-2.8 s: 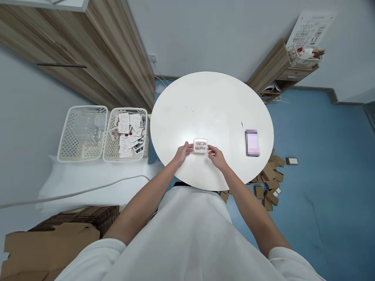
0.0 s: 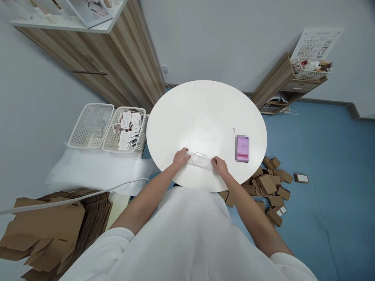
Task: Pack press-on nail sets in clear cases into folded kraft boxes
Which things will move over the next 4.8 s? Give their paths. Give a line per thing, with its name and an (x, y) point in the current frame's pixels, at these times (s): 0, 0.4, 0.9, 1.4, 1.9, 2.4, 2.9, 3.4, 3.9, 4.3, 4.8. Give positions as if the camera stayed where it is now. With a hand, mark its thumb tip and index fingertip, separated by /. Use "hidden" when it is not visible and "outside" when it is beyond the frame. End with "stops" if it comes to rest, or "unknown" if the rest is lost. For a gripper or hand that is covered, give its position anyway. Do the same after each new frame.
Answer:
white foam wrapping sheet: (200, 158) (200, 159) (200, 159) (200, 166) (201, 168) (200, 163) (203, 163) (201, 164) (202, 165) (201, 159) (200, 160)
left hand: (190, 156)/(188, 151) (197, 167)/(201, 161) (197, 168)/(200, 160) (198, 175)/(200, 166) (197, 171)/(199, 168) (192, 160)/(191, 158) (192, 159)/(191, 152) (196, 172)/(200, 164) (199, 170)/(200, 164) (195, 158)/(194, 154) (191, 157)/(187, 150)
right hand: (213, 162)/(212, 163) (213, 162)/(213, 161) (201, 171)/(202, 164) (204, 171)/(202, 168) (209, 172)/(206, 165) (210, 164)/(209, 159) (219, 167)/(217, 160) (207, 173)/(204, 166) (207, 170)/(206, 166) (210, 159)/(208, 156) (215, 161)/(215, 155)

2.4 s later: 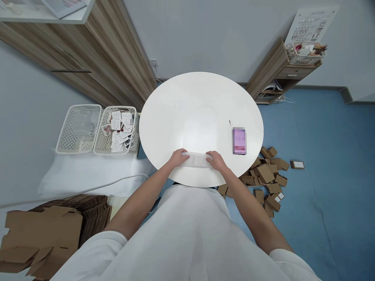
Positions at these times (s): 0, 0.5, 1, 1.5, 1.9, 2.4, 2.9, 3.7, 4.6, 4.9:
white foam wrapping sheet: (197, 159) (200, 159) (198, 160) (199, 161) (198, 155) (197, 156) (200, 155) (198, 155) (197, 151) (198, 151)
left hand: (189, 157)/(187, 155) (189, 156)/(187, 149) (194, 169)/(197, 160) (196, 166)/(197, 160) (191, 154)/(190, 150) (188, 154)/(183, 147) (197, 166)/(200, 153) (191, 156)/(191, 152) (200, 164)/(200, 155) (201, 164)/(199, 154)
right hand: (208, 159)/(206, 154) (217, 161)/(214, 154) (205, 169)/(202, 162) (204, 166)/(204, 162) (207, 155)/(205, 151) (212, 156)/(212, 149) (205, 164)/(202, 154) (204, 154)/(204, 152) (208, 162)/(217, 157) (207, 151)/(217, 149)

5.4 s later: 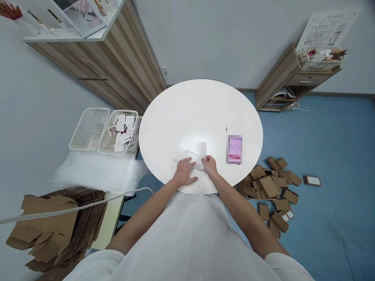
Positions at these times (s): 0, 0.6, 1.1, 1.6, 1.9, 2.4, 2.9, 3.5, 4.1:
white foam wrapping sheet: (192, 154) (187, 154) (189, 154) (186, 155) (184, 154) (187, 153) (191, 150) (190, 151) (189, 155)
left hand: (197, 178)/(196, 164) (194, 163)/(190, 156) (190, 163)/(190, 159) (176, 162)/(168, 159) (178, 158)/(171, 156) (182, 158)/(181, 158) (190, 165)/(193, 157) (186, 170)/(192, 160) (183, 172)/(190, 162)
right hand: (203, 159)/(204, 160) (196, 159)/(195, 156) (197, 165)/(197, 156) (194, 164)/(193, 155) (193, 163)/(191, 155) (192, 163)/(191, 154) (193, 160)/(192, 154) (195, 157)/(194, 156) (192, 171)/(187, 163)

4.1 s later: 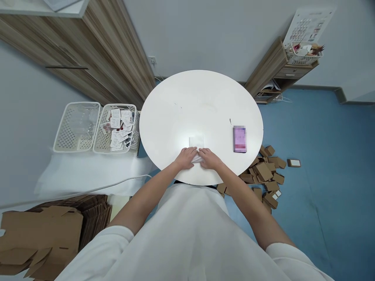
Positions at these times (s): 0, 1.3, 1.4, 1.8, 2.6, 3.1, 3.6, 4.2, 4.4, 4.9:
white foam wrapping sheet: (197, 148) (195, 148) (195, 148) (195, 149) (184, 144) (155, 134) (154, 131) stops
left hand: (193, 165)/(198, 154) (192, 155)/(193, 149) (192, 155)/(193, 149) (186, 153)/(181, 148) (179, 149)/(176, 146) (153, 142)/(149, 136) (151, 141)/(148, 134) (151, 140)/(145, 134) (152, 142)/(146, 136) (157, 148)/(153, 144)
right hand: (202, 163)/(196, 156) (202, 160)/(198, 152) (202, 161)/(198, 152) (202, 163)/(204, 150) (191, 148)/(190, 144) (161, 143)/(160, 135) unknown

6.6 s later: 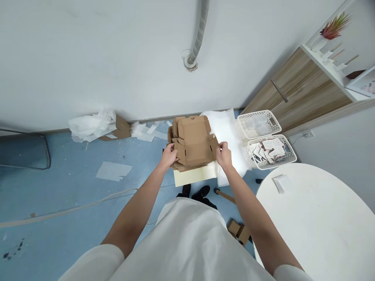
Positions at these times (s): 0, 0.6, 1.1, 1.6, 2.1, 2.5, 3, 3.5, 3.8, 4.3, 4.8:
kraft cardboard folding box: (194, 140) (199, 150) (196, 153) (206, 156) (273, 202) (300, 252) (295, 245) (299, 248) (297, 247) (296, 243) (292, 241)
left hand: (177, 150)/(177, 145) (186, 168)/(176, 153) (177, 166)/(179, 158) (182, 163)/(183, 160) (249, 191)/(246, 183) (281, 230)/(277, 221) (279, 226)/(275, 217) (274, 236)/(264, 226) (275, 241)/(265, 231) (275, 240)/(269, 233) (275, 237)/(270, 230)
right hand: (220, 148)/(219, 146) (221, 161)/(226, 155) (215, 153)/(214, 149) (226, 156)/(226, 153) (305, 229)/(302, 223) outside (318, 280)/(317, 274) outside/(320, 280) (310, 276)/(312, 266) (315, 272)/(317, 262) (311, 277)/(308, 261)

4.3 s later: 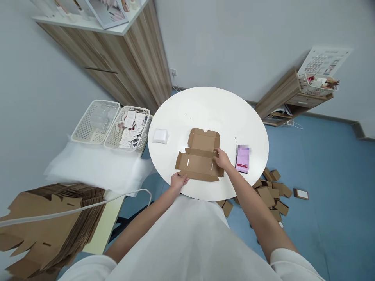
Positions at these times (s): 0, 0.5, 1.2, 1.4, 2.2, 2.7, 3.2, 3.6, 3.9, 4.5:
left hand: (189, 174)/(184, 174) (188, 172)/(183, 173) (188, 170)/(184, 170) (183, 171)/(175, 167) (189, 172)/(186, 165) (183, 166)/(182, 167) (183, 166)/(182, 165) (191, 178)/(191, 154) (192, 176)/(196, 153) (195, 176)/(197, 154)
right hand: (216, 157)/(214, 150) (217, 162)/(212, 156) (205, 181)/(207, 155) (205, 177)/(207, 154) (203, 178)/(204, 156) unknown

